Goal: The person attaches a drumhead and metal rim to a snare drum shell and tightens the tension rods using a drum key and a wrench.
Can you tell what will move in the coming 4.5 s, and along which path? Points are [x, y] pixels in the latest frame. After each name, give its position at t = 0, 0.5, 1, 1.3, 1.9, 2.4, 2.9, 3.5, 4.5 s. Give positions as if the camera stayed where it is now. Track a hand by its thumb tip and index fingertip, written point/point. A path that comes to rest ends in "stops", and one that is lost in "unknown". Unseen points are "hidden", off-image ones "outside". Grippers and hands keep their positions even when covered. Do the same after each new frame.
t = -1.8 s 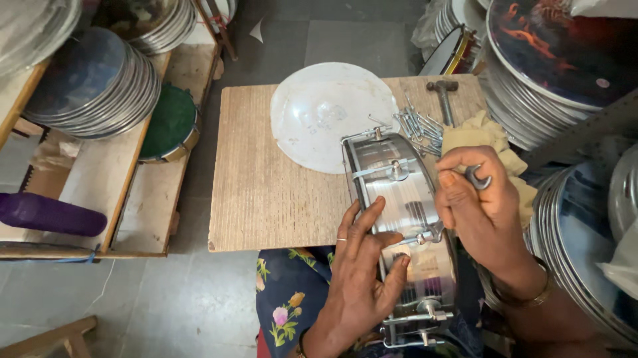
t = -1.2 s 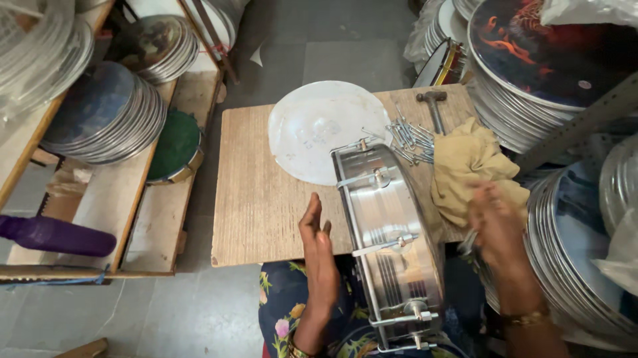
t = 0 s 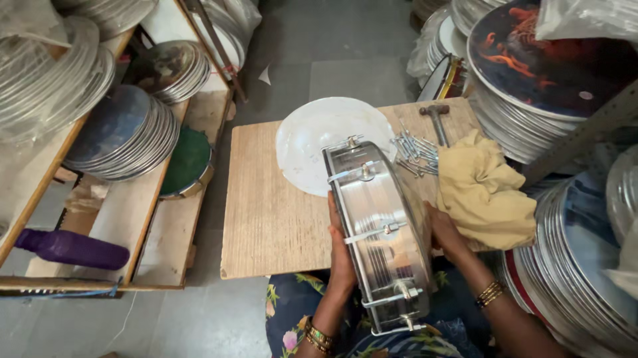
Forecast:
chrome snare drum: [379, 237] [379, 231] [376, 226] [369, 221] [373, 227] [381, 246] [394, 246] [402, 243] [409, 235]
steel open-end wrench: hidden [474, 191] [441, 228] [436, 228] [436, 213] [472, 225] [449, 219] [469, 224] [477, 218]
left hand: [332, 220]/[331, 187] [379, 233]/[377, 225] [378, 233]/[377, 224] [378, 234]/[377, 224] [377, 236]/[377, 224] [390, 277]/[384, 268] [420, 305]/[412, 296] [433, 311]/[423, 299] [442, 309]/[432, 301]
right hand: [429, 203]/[420, 221] [480, 174]/[488, 151] [437, 228]/[445, 209] [432, 229]/[436, 216] [428, 210]/[431, 194] [486, 228]/[497, 202] [443, 215]/[448, 197] [473, 222]/[485, 205] [470, 211]/[480, 196]

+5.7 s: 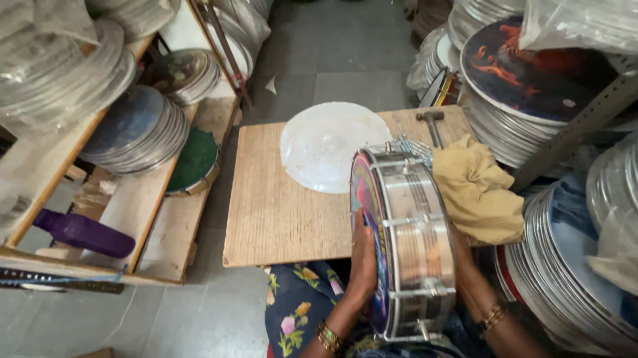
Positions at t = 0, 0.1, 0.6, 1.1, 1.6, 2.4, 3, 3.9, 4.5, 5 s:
chrome snare drum: [403, 243] [406, 239] [383, 222] [374, 209] [380, 204] [381, 206] [369, 225] [374, 219] [382, 229] [359, 237]
steel open-end wrench: hidden hidden hidden [458, 177] [449, 198] [436, 189] [459, 207] [422, 182] [420, 166] [437, 234]
left hand: [367, 230]/[359, 211] [372, 228]/[360, 204] [349, 211]/[343, 182] [371, 206]/[369, 194] [380, 201]/[378, 192] [393, 215]/[386, 195] [374, 220]/[341, 185] [396, 230]/[372, 184] [399, 225]/[377, 186] [353, 213]/[334, 198]
right hand: [439, 224]/[424, 224] [437, 225]/[421, 224] [425, 190]/[415, 185] [461, 169]/[465, 155] [457, 197]/[468, 177] [432, 183]/[432, 171] [470, 202]/[480, 188] [419, 174]/[424, 158] [417, 153]/[414, 139] [432, 212]/[432, 221]

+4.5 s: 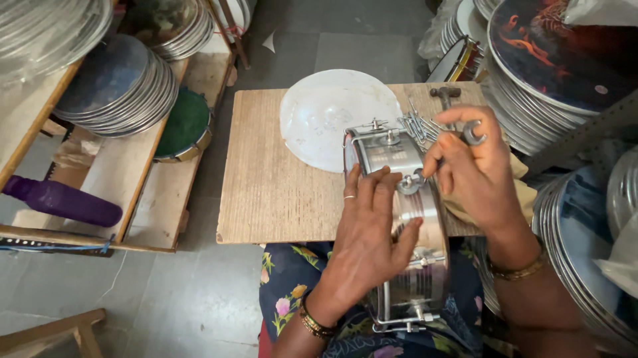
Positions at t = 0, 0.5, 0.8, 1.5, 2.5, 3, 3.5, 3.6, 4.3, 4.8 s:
chrome snare drum: [399, 225] [372, 232] [367, 225] [389, 195] [397, 202] [397, 191] [397, 180] [399, 182] [400, 185] [410, 197]
steel open-end wrench: [449, 154] [447, 220] hidden hidden [497, 192] [467, 272] [475, 275] [475, 274] [507, 284] [492, 227]
left hand: [419, 221]/[396, 176] [366, 205]/[344, 186] [354, 210]/[329, 188] [374, 240]/[355, 230] [395, 208]/[391, 203] [397, 186]/[392, 182] [415, 181]/[408, 174] [423, 185]/[416, 174] [405, 179]/[403, 170] [430, 219]/[430, 210]
right hand: [447, 138]/[445, 120] [443, 196]/[442, 206] [397, 256]/[402, 262] [395, 196]/[395, 201] [550, 178]/[547, 165] [507, 299]/[504, 280] [478, 313]/[498, 299] [482, 297]/[497, 285] [528, 303]/[546, 307] [529, 236]/[526, 225]

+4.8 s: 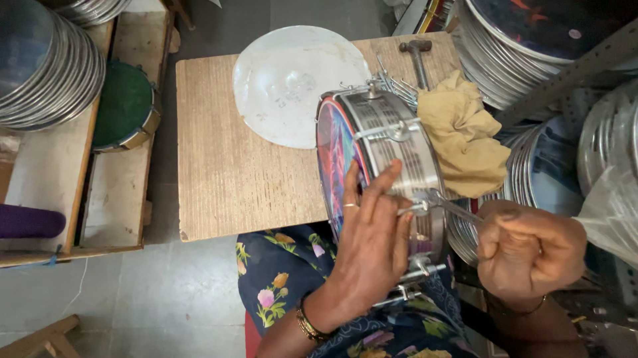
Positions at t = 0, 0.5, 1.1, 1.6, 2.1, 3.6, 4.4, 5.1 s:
chrome snare drum: [384, 191] [376, 188] [379, 187] [386, 195] [385, 202] [389, 199] [385, 187] [394, 222]
steel open-end wrench: [474, 218] [467, 240] [468, 232] [458, 197] [479, 246] [477, 252] [461, 195] [451, 172]
left hand: [407, 214]/[406, 204] [404, 224]/[401, 213] [408, 238]/[410, 223] [408, 236]/[413, 226] [402, 238]/[406, 228] [399, 244]/[412, 228] [394, 242]/[409, 224] [406, 169]/[401, 140]
right hand: [514, 227]/[510, 215] [477, 267]/[504, 236] [500, 216]/[490, 212] [459, 137]/[445, 137] [493, 229]/[529, 214] [476, 252]/[524, 246] [473, 143]/[458, 146] [441, 171]/[425, 163]

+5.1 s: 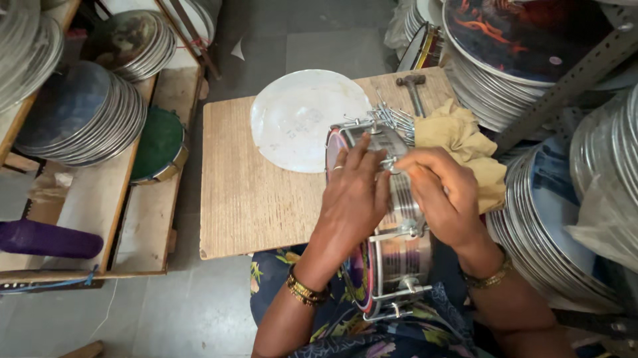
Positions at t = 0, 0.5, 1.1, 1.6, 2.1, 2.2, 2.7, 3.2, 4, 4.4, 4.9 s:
chrome snare drum: [382, 219] [376, 228] [327, 234] [338, 214] [344, 197] [348, 195] [345, 188] [338, 186] [348, 188] [341, 192] [340, 195]
steel open-end wrench: [424, 171] [434, 202] hidden hidden [418, 200] [435, 184] [410, 207] [383, 212] [382, 182] [392, 182] [378, 220]
left hand: [389, 172]/[383, 149] [366, 202]/[367, 184] [289, 217]/[289, 203] [309, 224]/[310, 215] [336, 209]/[336, 204] [343, 211]/[345, 203] [347, 209]/[349, 201] [347, 203]/[346, 196] [356, 217]/[355, 211] [349, 219]/[348, 212] [350, 228]/[350, 217]
right hand: [415, 170]/[403, 165] [421, 165]/[409, 162] [378, 244]/[371, 256] [386, 209]/[375, 215] [413, 171]/[412, 167] [445, 149]/[444, 144] [420, 218]/[446, 194] [390, 231]/[406, 230] [356, 138]/[352, 140] [395, 132]/[385, 130] [379, 209]/[370, 199]

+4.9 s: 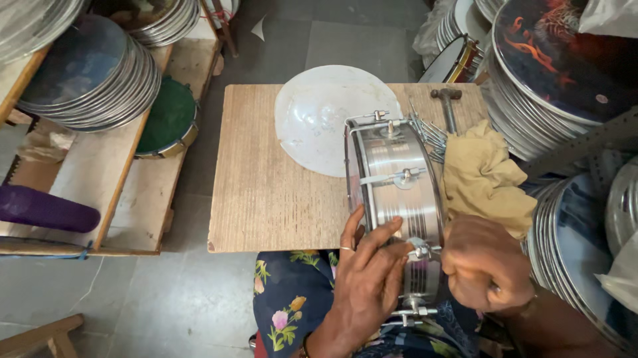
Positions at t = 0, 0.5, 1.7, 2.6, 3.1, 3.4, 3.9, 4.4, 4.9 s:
chrome snare drum: [396, 219] [399, 222] [403, 212] [417, 250] [415, 240] [418, 232] [426, 249] [366, 257] [355, 239]
steel open-end wrench: [459, 265] [437, 238] [447, 231] [522, 284] [477, 255] [491, 244] [512, 217] hidden hidden
left hand: [402, 256]/[407, 246] [406, 268]/[411, 260] [411, 263]/[411, 256] [409, 246]/[409, 234] [429, 254]/[415, 226] [436, 256]/[420, 220] [433, 254]/[422, 230] [337, 262]/[323, 255] [355, 278]/[340, 270]
right hand: [459, 252]/[452, 239] [418, 183]/[408, 183] [436, 196]/[425, 190] [542, 279]/[553, 258] [476, 258]/[468, 246] [493, 221]/[480, 207] [559, 178]/[522, 165] [430, 216]/[421, 220] [409, 225]/[396, 230]

